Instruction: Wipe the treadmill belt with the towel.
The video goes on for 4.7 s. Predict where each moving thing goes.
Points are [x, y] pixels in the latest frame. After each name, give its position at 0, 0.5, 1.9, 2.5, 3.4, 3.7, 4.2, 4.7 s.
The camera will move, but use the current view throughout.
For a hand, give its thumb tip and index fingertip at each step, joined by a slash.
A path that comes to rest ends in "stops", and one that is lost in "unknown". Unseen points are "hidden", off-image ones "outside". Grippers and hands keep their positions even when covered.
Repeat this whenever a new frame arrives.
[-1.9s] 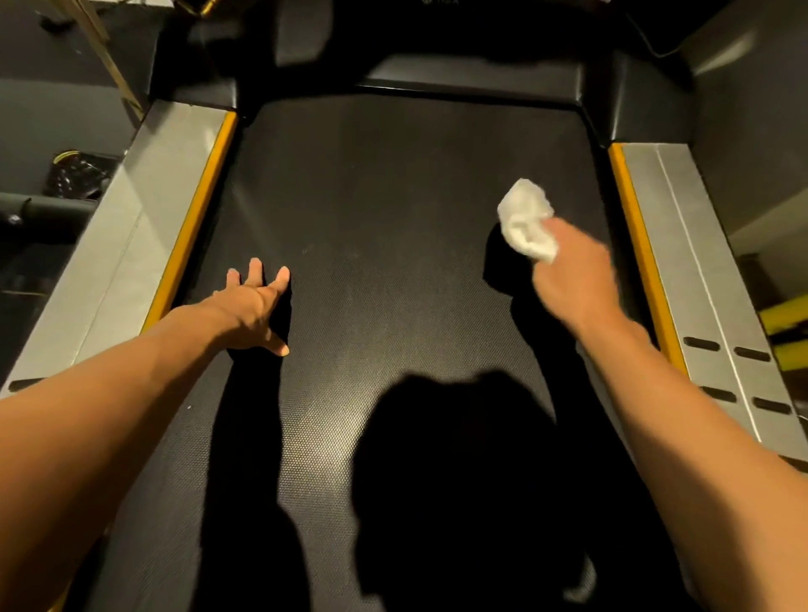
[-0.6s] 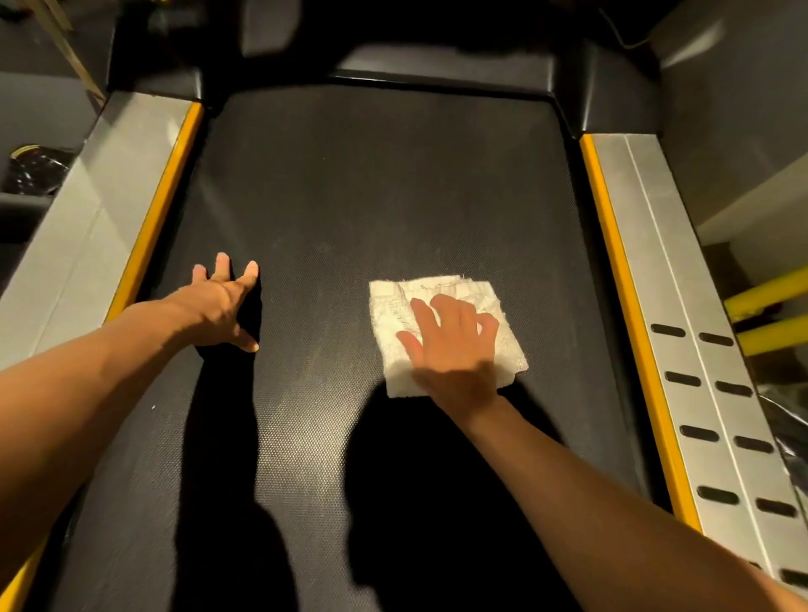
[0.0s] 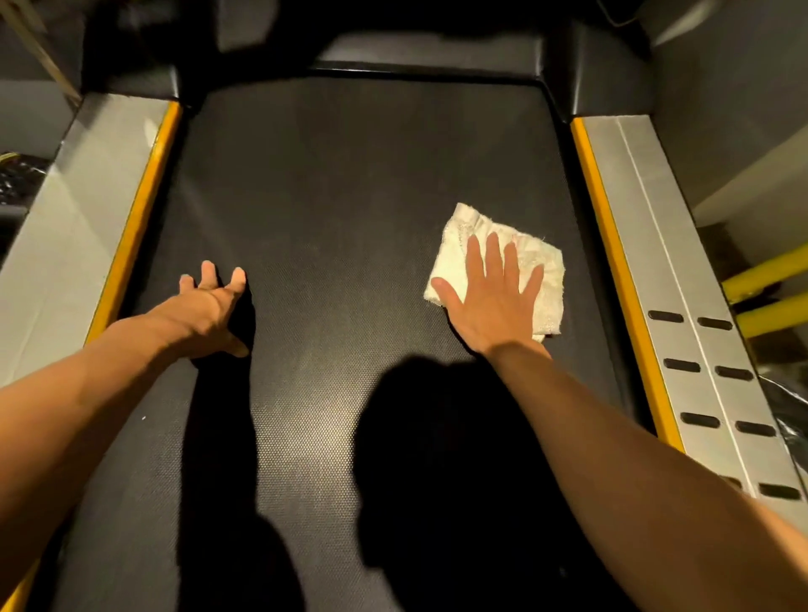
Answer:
white towel: [496, 274] [468, 290] [492, 269] [465, 295] [472, 332] [512, 295] [472, 308] [387, 355]
left hand: [245, 353]/[236, 268] [239, 353]/[238, 266] [286, 325]/[246, 272] [285, 324]/[287, 279] [285, 325]/[295, 285] [281, 334]/[292, 294] [277, 338]/[287, 299] [255, 361]/[257, 317]
right hand: [439, 280]/[473, 241] [424, 285]/[451, 258] [477, 257]/[469, 239] [444, 294]/[429, 271] [453, 322]/[438, 302] [501, 288]/[491, 263] [455, 303]/[440, 283] [373, 342]/[351, 330]

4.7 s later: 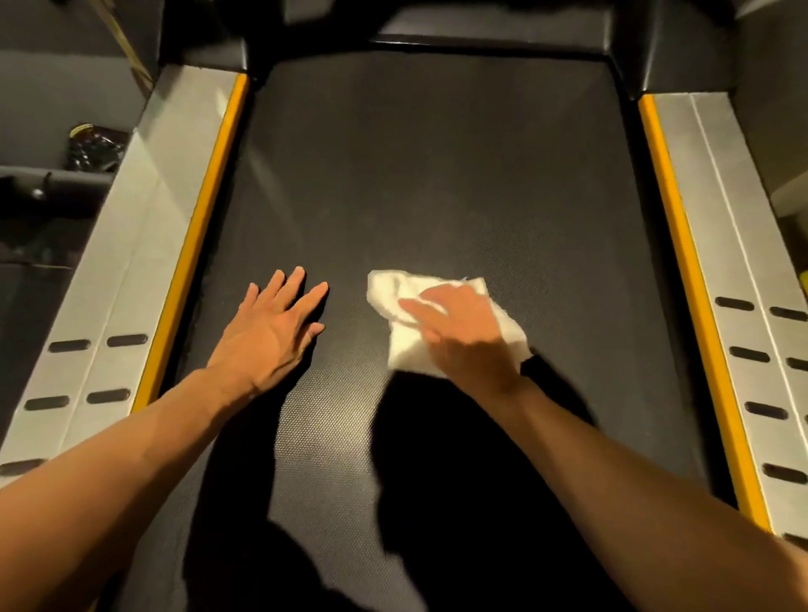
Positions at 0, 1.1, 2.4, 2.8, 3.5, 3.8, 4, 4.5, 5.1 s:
white towel: [444, 324] [403, 294] [281, 353] [260, 409] [289, 354] [319, 331] [311, 396] [329, 402] [415, 289]
left hand: [318, 323]/[319, 282] [278, 370]/[256, 302] [170, 354]/[173, 291] [168, 347]/[169, 281] [165, 339]/[169, 278] [158, 343]/[167, 278] [171, 351]/[175, 290] [181, 347]/[197, 298] [184, 350]/[208, 304]
right hand: [432, 312]/[410, 299] [389, 282]/[386, 266] [267, 342]/[240, 331] [243, 405]/[201, 395] [265, 354]/[243, 346] [298, 325]/[267, 316] [298, 402]/[265, 395] [322, 418]/[284, 410] [387, 299]/[381, 273]

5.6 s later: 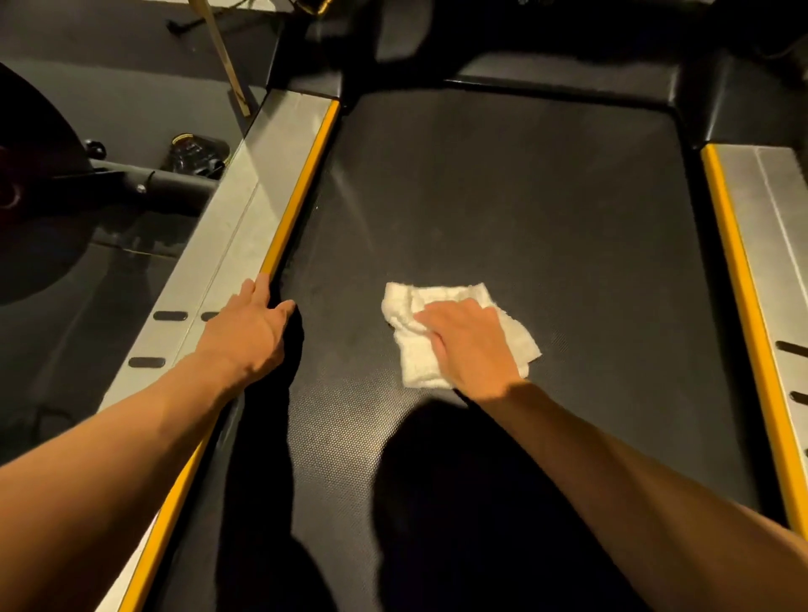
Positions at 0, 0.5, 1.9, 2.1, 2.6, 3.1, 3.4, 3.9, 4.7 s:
white towel: [454, 336] [428, 377] [595, 404] [660, 393] [651, 448] [627, 453] [653, 440] [555, 484] [621, 425]
left hand: [273, 330]/[292, 292] [315, 333]/[326, 296] [435, 383]/[432, 323] [439, 397]/[437, 327] [433, 439]/[427, 361] [433, 435]/[427, 362] [433, 436]/[429, 363] [433, 436]/[427, 361] [466, 438]/[443, 375]
right hand: [430, 333]/[416, 329] [408, 389]/[395, 365] [596, 391]/[572, 371] [652, 366]/[633, 365] [629, 443]/[633, 429] [613, 454]/[619, 428] [650, 439]/[663, 410] [546, 489]/[540, 445] [624, 413]/[616, 387]

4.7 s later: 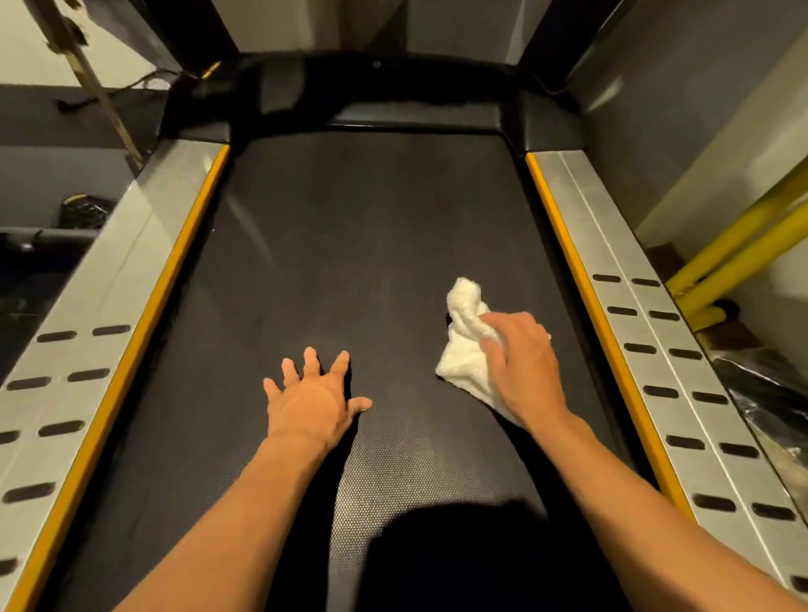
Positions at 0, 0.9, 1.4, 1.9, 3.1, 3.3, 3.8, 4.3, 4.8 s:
white towel: [487, 351] [467, 394] [461, 388] [432, 381] [300, 453] [322, 395] [273, 410] [215, 457] [181, 516]
left hand: [368, 395]/[343, 348] [384, 384]/[373, 343] [375, 390]/[365, 350] [303, 403]/[293, 367] [202, 434]/[210, 398] [173, 434]/[140, 406] [124, 434]/[136, 391] [104, 436]/[128, 386] [94, 423]/[119, 381]
right hand: [487, 340]/[477, 322] [469, 393]/[456, 371] [464, 388]/[444, 374] [433, 379]/[418, 367] [314, 442]/[290, 435] [327, 391]/[305, 375] [281, 408]/[253, 401] [216, 454]/[197, 424] [173, 503]/[153, 475]

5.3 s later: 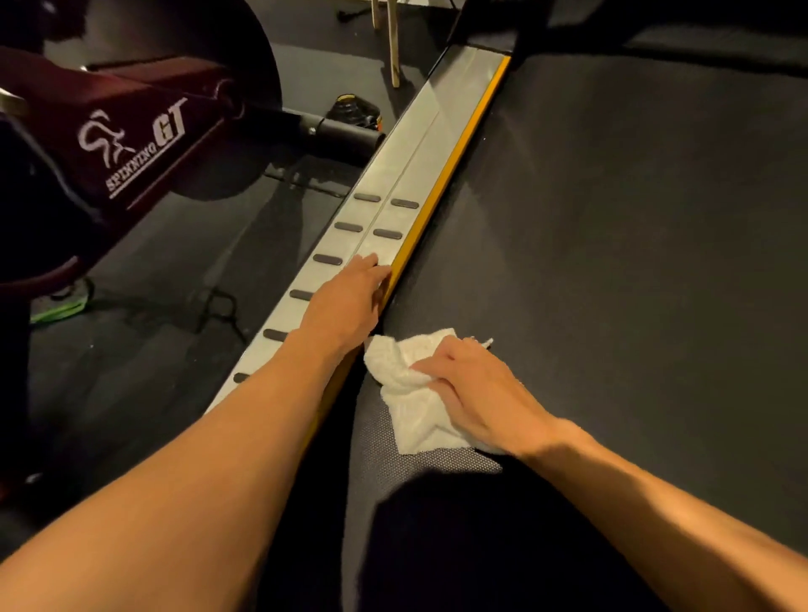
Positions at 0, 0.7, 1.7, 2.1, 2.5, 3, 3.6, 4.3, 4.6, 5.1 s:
white towel: [429, 392] [442, 405] [524, 507] [571, 498] [658, 517] [704, 587] outside [749, 602] [769, 566] [662, 585]
left hand: [373, 298]/[389, 261] [384, 292]/[386, 287] [431, 359]/[446, 329] [489, 385]/[497, 351] [497, 400]/[499, 354] [548, 435]/[543, 382] [567, 453]/[569, 396] [524, 465]/[518, 414] [503, 460]/[500, 414] [486, 465]/[492, 418]
right hand: [437, 379]/[414, 369] [437, 391]/[424, 376] [527, 501]/[503, 474] [568, 492]/[550, 472] [651, 501]/[627, 485] [710, 580]/[670, 545] outside [739, 583]/[731, 558] [787, 561]/[770, 527] [668, 580]/[661, 558]

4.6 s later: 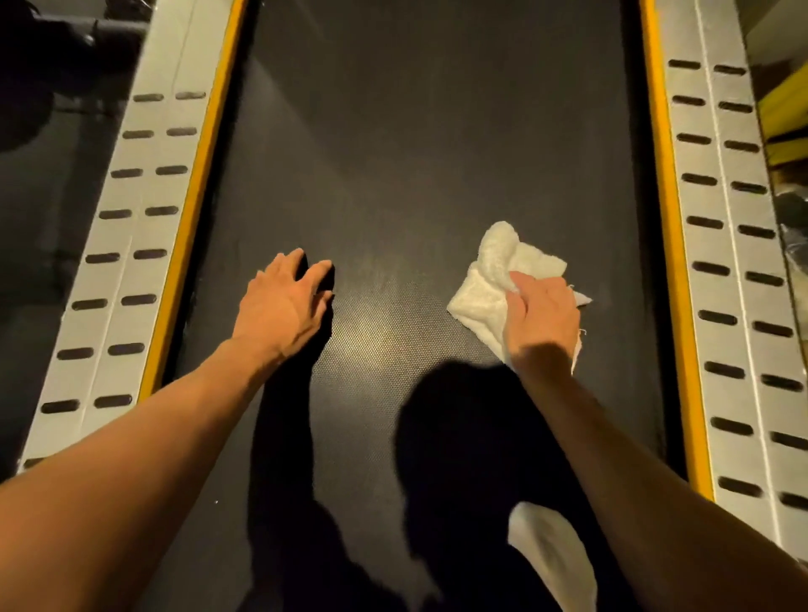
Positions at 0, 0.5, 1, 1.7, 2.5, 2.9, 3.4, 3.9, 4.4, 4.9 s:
white towel: [515, 299] [449, 335] [416, 363] [393, 313] [286, 349] [229, 405] [238, 380] [258, 366] [315, 377] [356, 430]
left hand: [327, 294]/[323, 262] [319, 302]/[319, 268] [312, 303]/[313, 265] [291, 316]/[295, 279] [132, 379]/[140, 328] [139, 376]/[140, 328] [134, 375]/[140, 328] [138, 375]/[143, 327] [163, 365]/[154, 329] [254, 361]/[250, 321]
right hand: [521, 290]/[516, 275] [450, 329]/[448, 319] [411, 368]/[410, 329] [390, 300]/[386, 282] [283, 338]/[268, 327] [220, 396]/[206, 379] [239, 374]/[213, 348] [260, 354]/[232, 333] [306, 368]/[284, 353] [355, 415]/[329, 405]

